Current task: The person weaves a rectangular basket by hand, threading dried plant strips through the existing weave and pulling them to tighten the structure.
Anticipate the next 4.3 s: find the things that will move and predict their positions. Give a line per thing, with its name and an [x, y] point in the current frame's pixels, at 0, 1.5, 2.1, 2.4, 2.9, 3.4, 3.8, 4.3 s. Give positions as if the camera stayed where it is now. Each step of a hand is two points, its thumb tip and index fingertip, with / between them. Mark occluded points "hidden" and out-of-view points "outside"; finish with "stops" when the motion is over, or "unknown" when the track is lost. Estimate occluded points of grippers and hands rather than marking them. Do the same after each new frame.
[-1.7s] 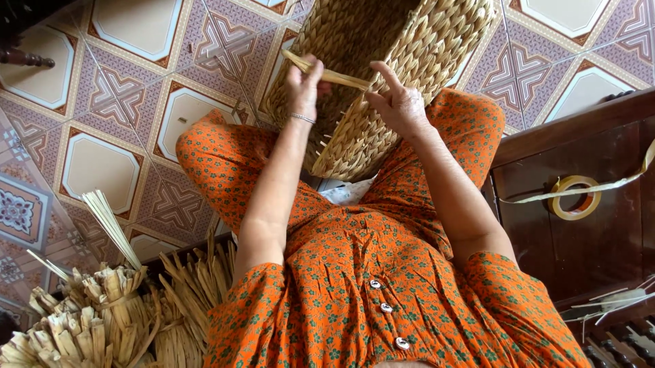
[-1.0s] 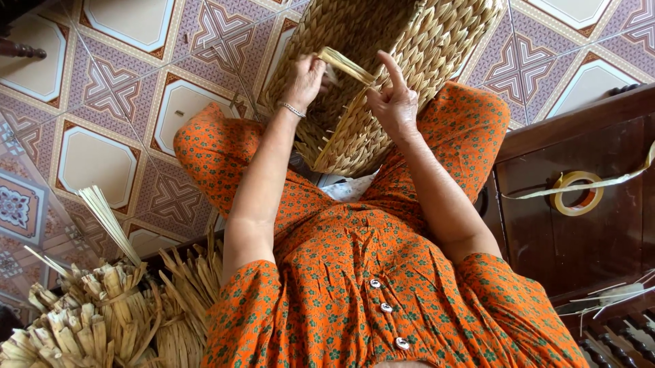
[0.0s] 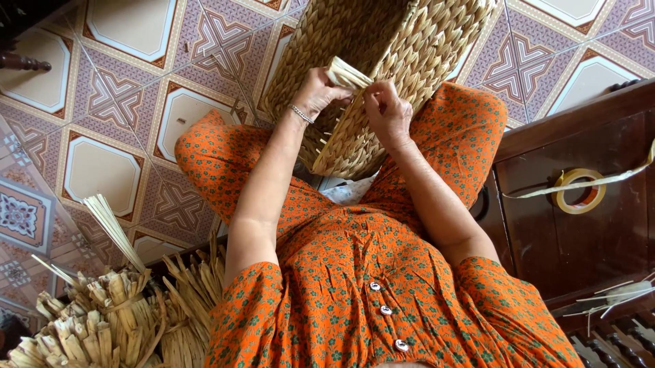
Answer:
dried plant strip: [347, 74] [364, 94] [349, 111] [324, 80] [330, 75] [339, 78] [349, 75] [345, 82]
left hand: [353, 90]/[353, 77] [347, 90]/[352, 70] [355, 89]/[355, 77] [326, 76]/[311, 65] [312, 73]/[312, 67] [343, 90]/[339, 74] [353, 92]/[348, 74] [350, 93]/[348, 79]
right hand: [368, 93]/[372, 89] [368, 108]/[376, 120] [363, 106]/[363, 115] [364, 90]/[368, 62] [356, 99]/[372, 53] [359, 99]/[375, 54] [363, 96]/[378, 76] [359, 100]/[361, 102]

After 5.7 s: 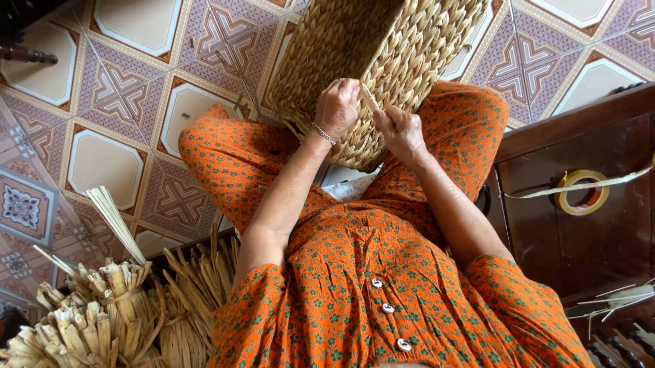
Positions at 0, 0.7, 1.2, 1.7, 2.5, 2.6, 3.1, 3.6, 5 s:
dried plant strip: [370, 99] [334, 64] [345, 74] [350, 79] [355, 80] [360, 84] [366, 106] [366, 104] [349, 85]
left hand: [356, 84]/[357, 80] [333, 65]/[318, 45] [330, 69]/[333, 67] [348, 84]/[348, 74] [354, 90]/[356, 73] [358, 95]/[356, 71] [359, 103]/[361, 80] [357, 97]/[358, 80] [334, 86]/[339, 81]
right hand: [379, 111]/[382, 124] [364, 94]/[376, 55] [367, 96]/[378, 56] [367, 98]/[381, 56] [366, 96]/[369, 96] [374, 101]/[375, 103] [375, 130]/[382, 126] [370, 120]/[379, 128] [366, 99]/[370, 60]

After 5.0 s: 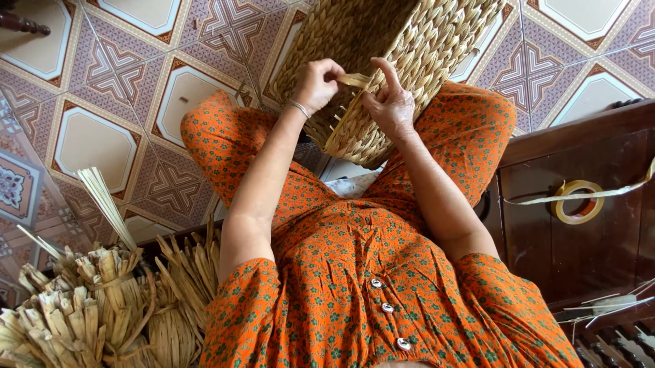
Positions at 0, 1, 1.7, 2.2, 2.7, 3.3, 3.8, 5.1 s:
dried plant strip: [353, 80] [362, 82] [363, 81] [362, 80] [362, 85] [365, 93] [366, 93] [352, 84]
left hand: [337, 80]/[343, 75] [356, 89]/[358, 78] [357, 86]/[357, 77] [358, 89]/[357, 84] [354, 91]/[359, 79] [356, 97]/[359, 74] [357, 91]/[358, 79] [340, 81]/[345, 79]
right hand: [369, 95]/[377, 56] [366, 96]/[370, 91] [370, 95]/[368, 95] [366, 96]/[369, 90] [372, 102]/[373, 104] [373, 103]/[376, 106] [369, 106]/[375, 115] [364, 94]/[383, 49]

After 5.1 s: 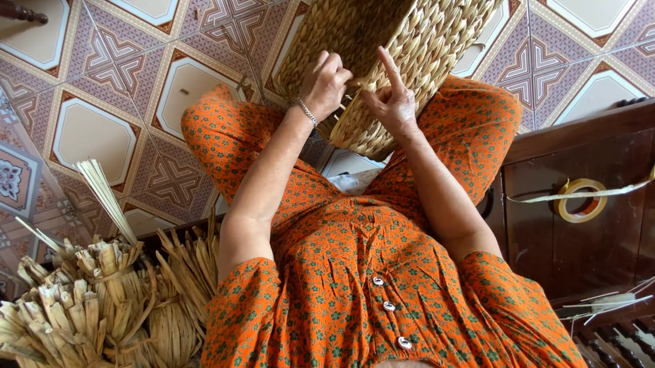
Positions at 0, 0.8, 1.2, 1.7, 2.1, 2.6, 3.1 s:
rectangular woven basket: [385, 57] [387, 57] [388, 56] [384, 55] [384, 58] [385, 52] [333, 37]
dried plant strip: [355, 83] [362, 84] [363, 85] [361, 96] [363, 99] hidden hidden
left hand: [343, 79]/[348, 77] [359, 90]/[359, 81] [357, 89]/[359, 82] [359, 85]/[357, 84] [350, 100]/[353, 95] [358, 95]/[352, 96] [315, 55]/[307, 49]
right hand: [367, 93]/[387, 48] [370, 98]/[390, 68] [366, 99]/[371, 93] [371, 107]/[370, 111] [374, 105]/[370, 109] [359, 97]/[361, 100] [535, 77]/[534, 77]

